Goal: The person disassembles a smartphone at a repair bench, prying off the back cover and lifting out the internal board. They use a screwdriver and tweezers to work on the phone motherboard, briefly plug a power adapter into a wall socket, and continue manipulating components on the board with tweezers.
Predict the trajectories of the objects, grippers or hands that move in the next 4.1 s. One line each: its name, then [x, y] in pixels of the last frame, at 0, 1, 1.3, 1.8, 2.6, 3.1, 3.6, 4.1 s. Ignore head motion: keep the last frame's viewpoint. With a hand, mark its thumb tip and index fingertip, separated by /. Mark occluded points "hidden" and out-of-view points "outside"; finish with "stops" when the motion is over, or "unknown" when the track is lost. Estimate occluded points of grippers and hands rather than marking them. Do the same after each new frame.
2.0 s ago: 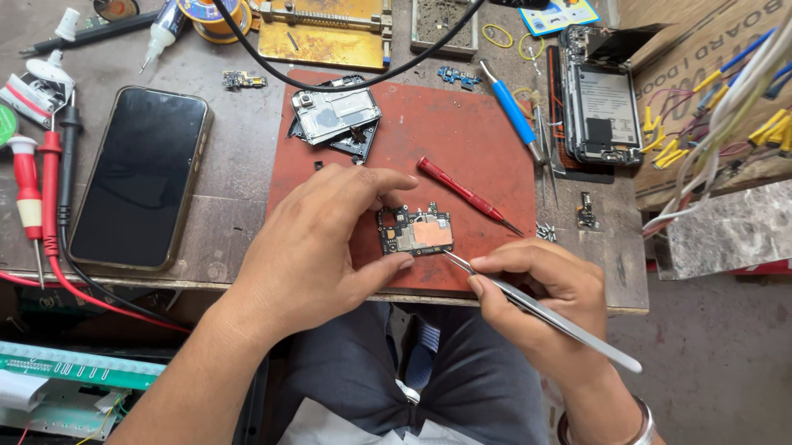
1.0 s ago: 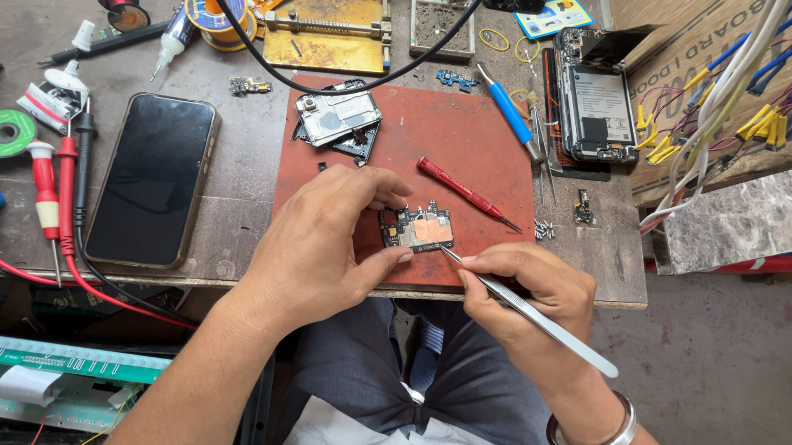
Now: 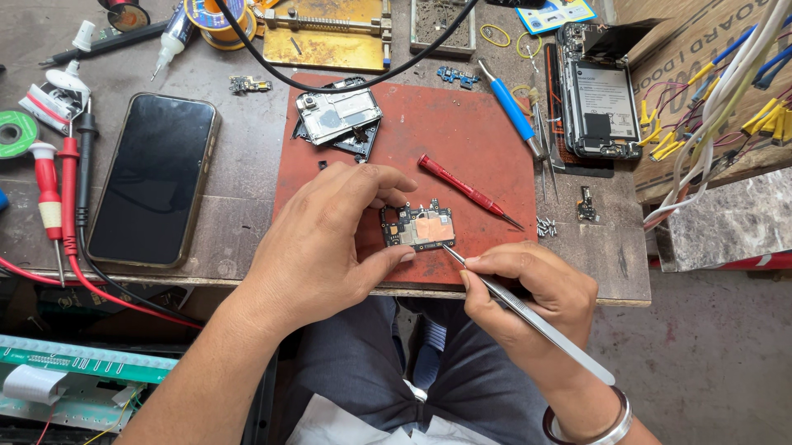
small phone motherboard with copper patch: [418, 227] [418, 227] [418, 227] [419, 225] [418, 228] [415, 218] stops
long silver metal tweezers: [528, 315] [526, 316] [527, 312] [518, 320] [517, 323] [525, 305] [520, 285] [494, 277]
left hand: [406, 257]/[406, 187] [405, 256]/[405, 180] [407, 257]/[405, 180] [406, 255]/[407, 182] [407, 256]/[406, 183] [395, 226]/[398, 177] [387, 212]/[393, 192] [394, 237]/[401, 201]
right hand: [469, 274]/[476, 261] [469, 274]/[476, 261] [466, 273]/[475, 260] [463, 273]/[472, 263] [466, 275]/[474, 264] [473, 261]/[489, 245] [464, 257]/[472, 242] [442, 263]/[438, 250]

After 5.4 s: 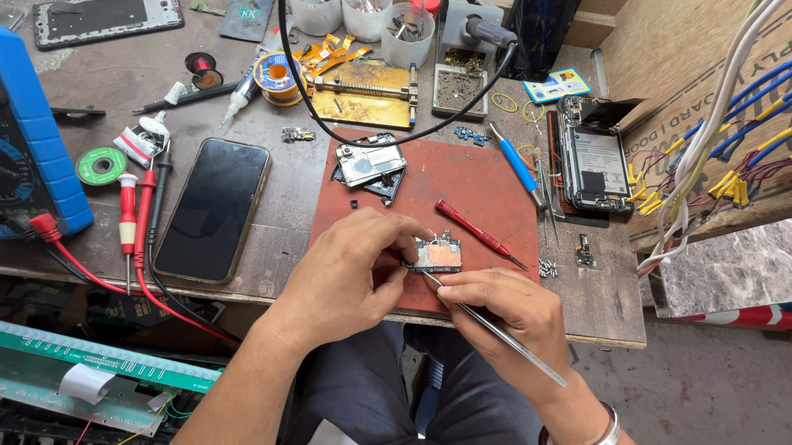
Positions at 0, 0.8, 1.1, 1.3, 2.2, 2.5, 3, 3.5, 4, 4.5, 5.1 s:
long silver metal tweezers: [493, 328] [485, 326] [506, 323] [506, 323] [518, 319] [513, 310] [508, 312] stops
right hand: [451, 304]/[448, 290] [443, 304]/[441, 290] [454, 294]/[457, 278] [454, 296]/[455, 282] [459, 291]/[467, 279] [455, 286]/[461, 277] stops

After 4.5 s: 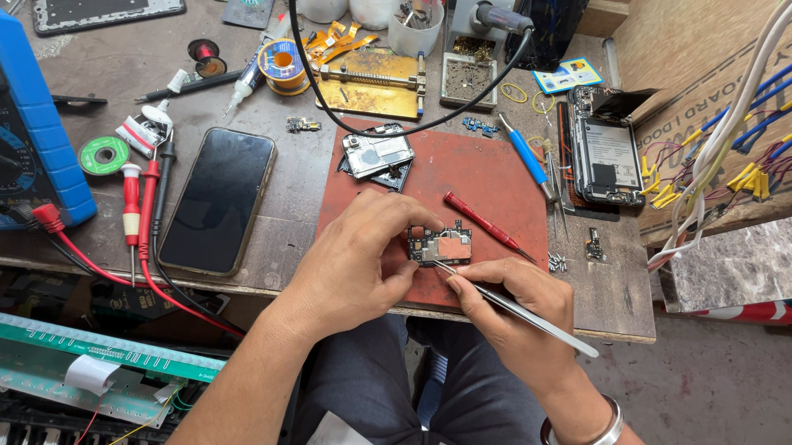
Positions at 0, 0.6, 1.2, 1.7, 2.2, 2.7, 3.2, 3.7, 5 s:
small phone motherboard with copper patch: [439, 247] [440, 248] [440, 248] [441, 248] [439, 247] [438, 247] [418, 253] [428, 257] [428, 259]
long silver metal tweezers: [516, 309] [517, 309] [517, 311] [517, 312] [542, 307] [546, 294] [543, 298] [536, 294] [514, 311]
left hand: [404, 267]/[430, 228] [404, 267]/[430, 229] [403, 268]/[428, 231] [403, 268]/[429, 231] [400, 265]/[427, 228] [408, 267]/[429, 227] [422, 285]/[428, 221] [436, 303]/[430, 221] [439, 301]/[426, 232]
right hand: [455, 282]/[466, 272] [458, 280]/[468, 271] [457, 283]/[465, 273] [458, 283]/[466, 273] [482, 276]/[489, 266] [483, 273]/[488, 260] [486, 274]/[493, 260] [483, 270]/[481, 259] [460, 272]/[468, 263]

